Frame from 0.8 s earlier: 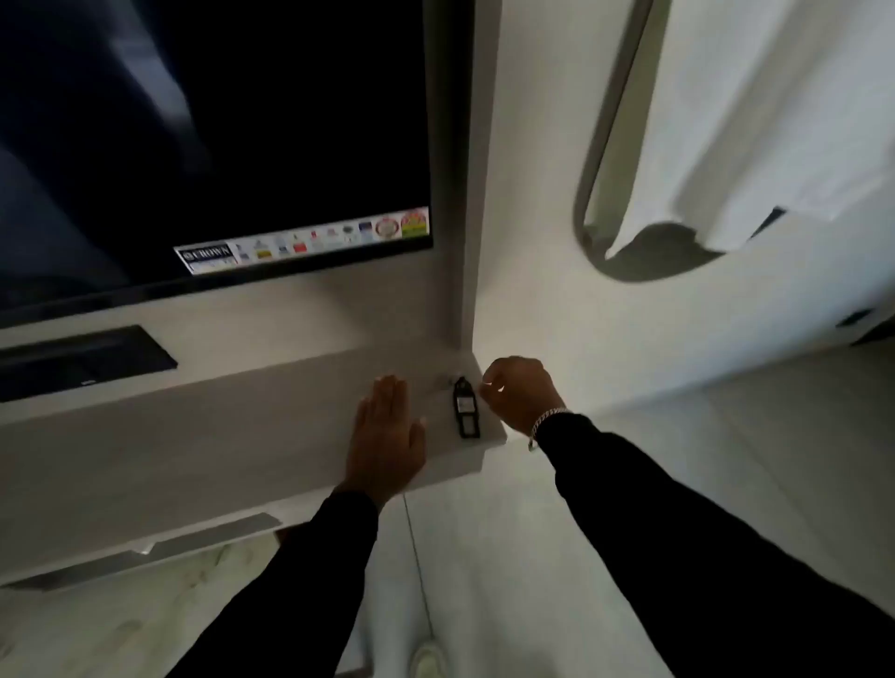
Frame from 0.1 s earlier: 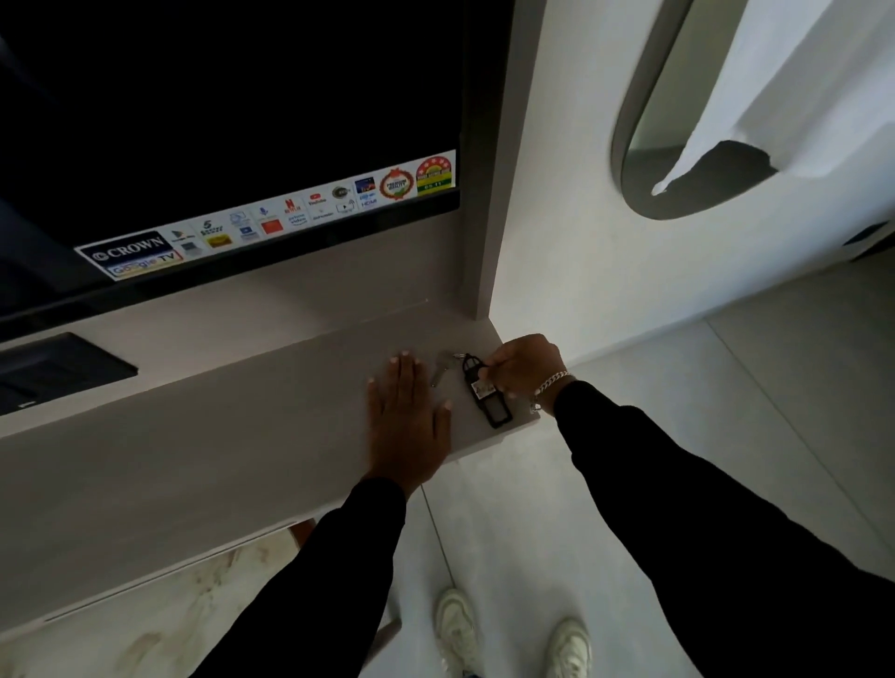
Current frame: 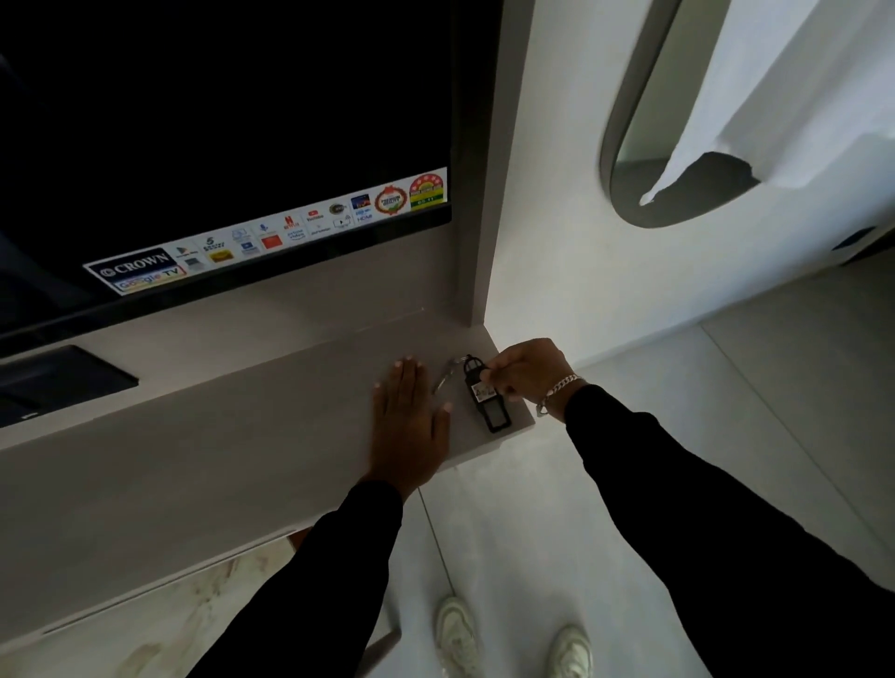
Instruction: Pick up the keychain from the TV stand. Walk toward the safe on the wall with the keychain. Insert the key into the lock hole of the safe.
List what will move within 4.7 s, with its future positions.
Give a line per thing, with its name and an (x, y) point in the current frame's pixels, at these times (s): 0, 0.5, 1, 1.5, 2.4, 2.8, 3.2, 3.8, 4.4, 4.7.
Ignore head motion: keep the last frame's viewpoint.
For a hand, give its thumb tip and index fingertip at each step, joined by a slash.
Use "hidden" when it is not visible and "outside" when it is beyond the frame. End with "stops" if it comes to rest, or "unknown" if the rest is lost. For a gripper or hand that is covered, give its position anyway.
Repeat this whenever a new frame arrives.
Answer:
black keychain with number label and keys: (484, 391) (674, 330) outside outside outside outside outside outside outside outside
left hand: (443, 403)/(419, 372) (622, 334)/(601, 268) outside outside outside outside outside outside outside outside
right hand: (486, 380)/(495, 380) (673, 318)/(683, 315) outside outside outside outside outside outside outside outside

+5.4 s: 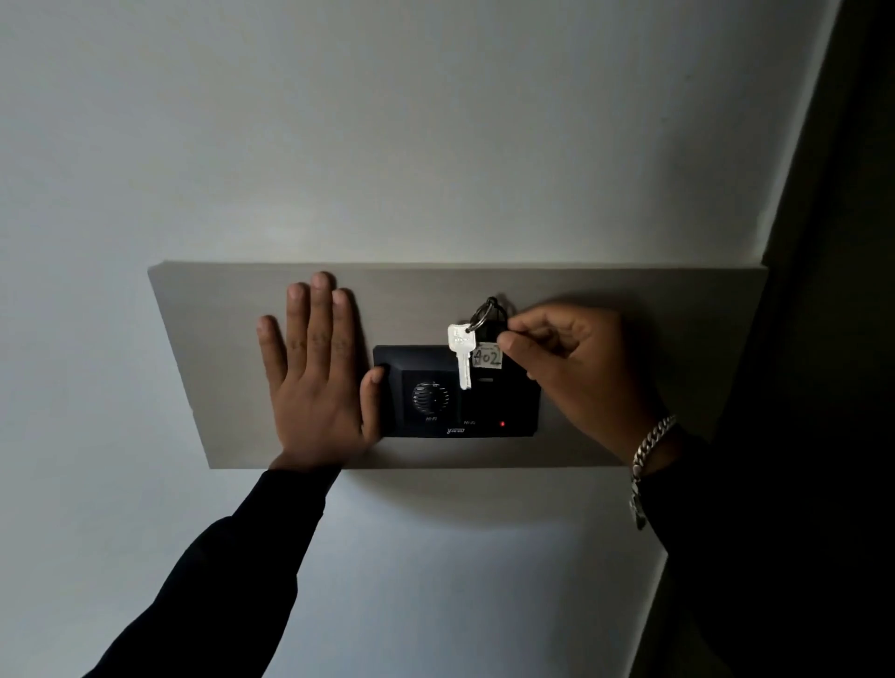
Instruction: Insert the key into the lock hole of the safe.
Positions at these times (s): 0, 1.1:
right hand: (503, 334)/(503, 329) (481, 322)/(477, 323)

